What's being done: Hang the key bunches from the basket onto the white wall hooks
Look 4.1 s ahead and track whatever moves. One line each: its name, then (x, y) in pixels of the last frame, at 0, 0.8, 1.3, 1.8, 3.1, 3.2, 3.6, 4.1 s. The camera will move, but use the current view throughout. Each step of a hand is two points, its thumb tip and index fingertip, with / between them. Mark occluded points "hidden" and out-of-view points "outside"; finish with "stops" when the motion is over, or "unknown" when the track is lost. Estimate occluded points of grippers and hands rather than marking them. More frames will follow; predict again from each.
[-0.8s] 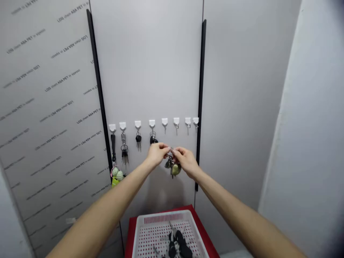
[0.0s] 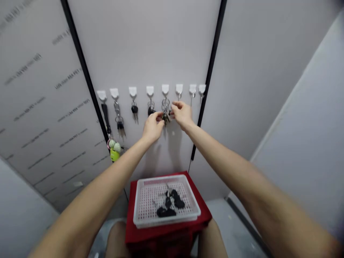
pair of black-headed keys: (177, 200) (168, 202) (172, 172) (179, 105) (177, 110) stops
bunch of small black and silver keys: (168, 195) (168, 195) (168, 195) (168, 195) (168, 193) (168, 195) (175, 173) (193, 100)
left hand: (162, 123)/(163, 116) (162, 199)/(167, 195) (176, 175)/(179, 169) (180, 108)/(178, 103) (161, 202)/(165, 197) (162, 201)/(166, 196) (179, 178)/(181, 171) (193, 110)/(191, 101)
right hand: (172, 108)/(171, 106) (174, 207)/(171, 205) (173, 166)/(175, 168) (185, 97)/(184, 97) (175, 199)/(171, 198) (174, 197)/(173, 200) (178, 170)/(177, 172) (198, 96)/(196, 95)

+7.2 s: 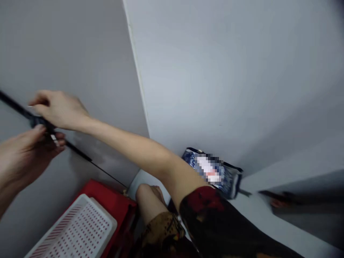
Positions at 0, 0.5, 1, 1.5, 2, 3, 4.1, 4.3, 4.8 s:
bunch of large black-headed keys: (44, 127) outside outside outside stops
right hand: (33, 109)/(33, 107) outside outside unknown

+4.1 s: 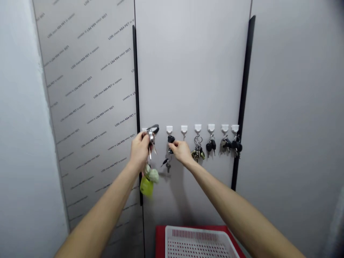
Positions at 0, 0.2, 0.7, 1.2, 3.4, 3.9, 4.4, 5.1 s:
key bunch with neon green tag and black strap: (149, 176) (161, 202) outside hidden (175, 235) stops
key bunch with silver clip: (152, 139) (157, 161) (192, 226) hidden hidden hidden hidden hidden
small bunch with round black key heads: (171, 140) (171, 129) (198, 208) hidden hidden hidden hidden hidden
black keys on linked rings: (167, 162) (178, 154) (210, 239) hidden hidden hidden hidden hidden
bunch of small black and silver keys: (225, 144) (225, 144) (225, 144) (225, 144) (225, 144) (225, 144) (225, 144) (227, 128)
bunch of large black-headed keys: (236, 146) (236, 146) (236, 146) (236, 146) (236, 146) (236, 146) (236, 146) (235, 131)
left hand: (153, 134)/(155, 137) (161, 154)/(163, 157) (197, 220)/(202, 223) (211, 240)/(215, 235) outside unknown
right hand: (168, 143)/(169, 149) (170, 133)/(171, 140) (207, 216)/(205, 223) (223, 234)/(222, 242) unknown

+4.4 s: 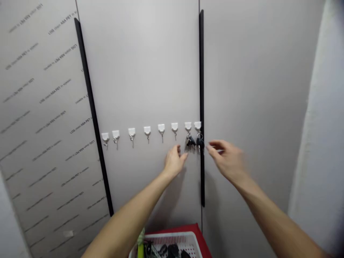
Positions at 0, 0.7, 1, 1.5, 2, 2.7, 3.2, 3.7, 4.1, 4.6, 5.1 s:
bunch of small black and silver keys: (190, 142) (188, 126) (190, 123) (188, 144) (190, 124) outside outside outside outside (155, 245) (136, 220)
bunch of large black-headed keys: (200, 142) (197, 128) (197, 127) (191, 152) (192, 136) outside hidden hidden hidden hidden hidden
left hand: (186, 156)/(181, 150) (189, 126)/(184, 131) (190, 123)/(186, 126) (183, 149)/(184, 148) (187, 127)/(189, 132) outside (133, 167)/(136, 194) (145, 203)/(146, 230) outside (157, 256)/(161, 239) (128, 223)/(131, 217)

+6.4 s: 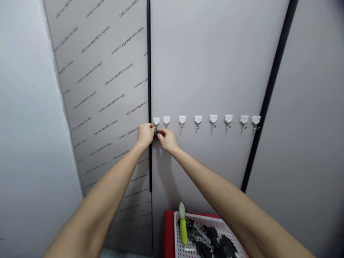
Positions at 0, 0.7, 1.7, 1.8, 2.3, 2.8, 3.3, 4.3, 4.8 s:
pair of black-headed keys: hidden hidden hidden hidden hidden hidden hidden (215, 237) (212, 217)
bunch of large black-headed keys: hidden hidden hidden hidden (214, 230) (198, 199) (167, 132) (167, 137) (167, 137)
left hand: (154, 129)/(155, 129) (207, 231)/(209, 229) (208, 251)/(210, 247) (209, 252)/(210, 247) (210, 217)/(215, 221) (195, 191)/(196, 194) (164, 126)/(165, 126) (218, 249)/(219, 246) (214, 219)/(214, 209)
right hand: (158, 135)/(156, 132) (226, 248)/(219, 243) (231, 254)/(220, 254) (234, 257)/(223, 255) (221, 223)/(219, 223) (202, 195)/(198, 195) (171, 127)/(168, 131) (231, 245)/(223, 240) (219, 216)/(219, 219)

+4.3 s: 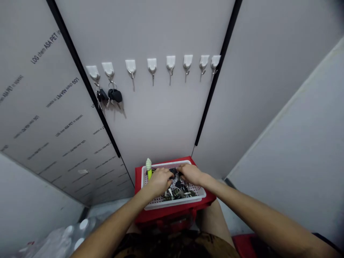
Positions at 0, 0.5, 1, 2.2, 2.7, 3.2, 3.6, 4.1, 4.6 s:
key bunch with neon green tag and black strap: (149, 169) (149, 169) (149, 169) (150, 181) (152, 176) (151, 166) (154, 159) (144, 132) (138, 137)
pair of black-headed keys: (174, 173) (170, 162) (153, 146) (137, 96) stops
left hand: (172, 182)/(174, 179) (169, 164)/(170, 156) (147, 136)/(148, 138) (154, 165)/(158, 163) (156, 166)/(158, 168) (150, 153)/(149, 153) (143, 146)/(142, 145) (155, 127)/(148, 111) (141, 112)/(141, 113)
right hand: (183, 176)/(179, 174) (173, 160)/(173, 162) (152, 138)/(151, 140) (174, 172)/(171, 171) (168, 177)/(163, 173) (156, 172)/(154, 170) (161, 154)/(161, 158) (153, 116)/(152, 121) (147, 153)/(146, 152)

